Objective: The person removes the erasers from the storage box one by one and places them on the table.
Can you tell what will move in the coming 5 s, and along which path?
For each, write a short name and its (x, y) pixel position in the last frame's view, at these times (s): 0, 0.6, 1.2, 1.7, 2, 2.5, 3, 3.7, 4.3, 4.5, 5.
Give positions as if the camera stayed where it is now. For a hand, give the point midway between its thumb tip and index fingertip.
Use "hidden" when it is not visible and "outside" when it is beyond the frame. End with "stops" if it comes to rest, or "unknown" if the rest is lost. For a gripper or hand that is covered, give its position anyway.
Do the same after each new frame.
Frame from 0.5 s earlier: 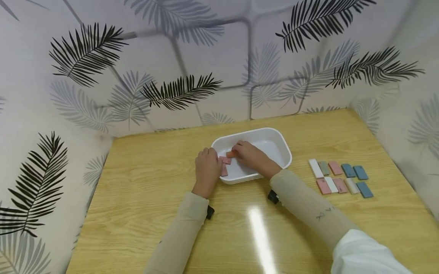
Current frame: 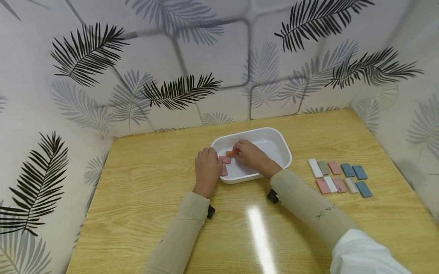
orange eraser: (232, 154) (242, 142) (291, 136) (337, 149) (361, 156) (375, 166) (371, 169) stops
right hand: (234, 153) (245, 144) (291, 139) (333, 150) (353, 157) (365, 165) (361, 169) (336, 150) (241, 156) (236, 154) (229, 155)

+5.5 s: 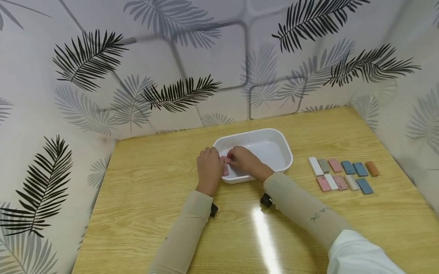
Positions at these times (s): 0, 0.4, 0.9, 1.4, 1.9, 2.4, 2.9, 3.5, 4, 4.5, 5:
pink eraser: (226, 159) (228, 158) (235, 145) (272, 136) (330, 143) (336, 152) (337, 152) (337, 152) (337, 152) (337, 152) hidden
pink eraser: (225, 170) (225, 170) (225, 170) (225, 170) (225, 170) (225, 170) (225, 170) (226, 170) (232, 159) (239, 148) hidden
right hand: (228, 159) (230, 158) (238, 147) (273, 138) (322, 142) (328, 151) (310, 141) (231, 164) (226, 163) (240, 148) unknown

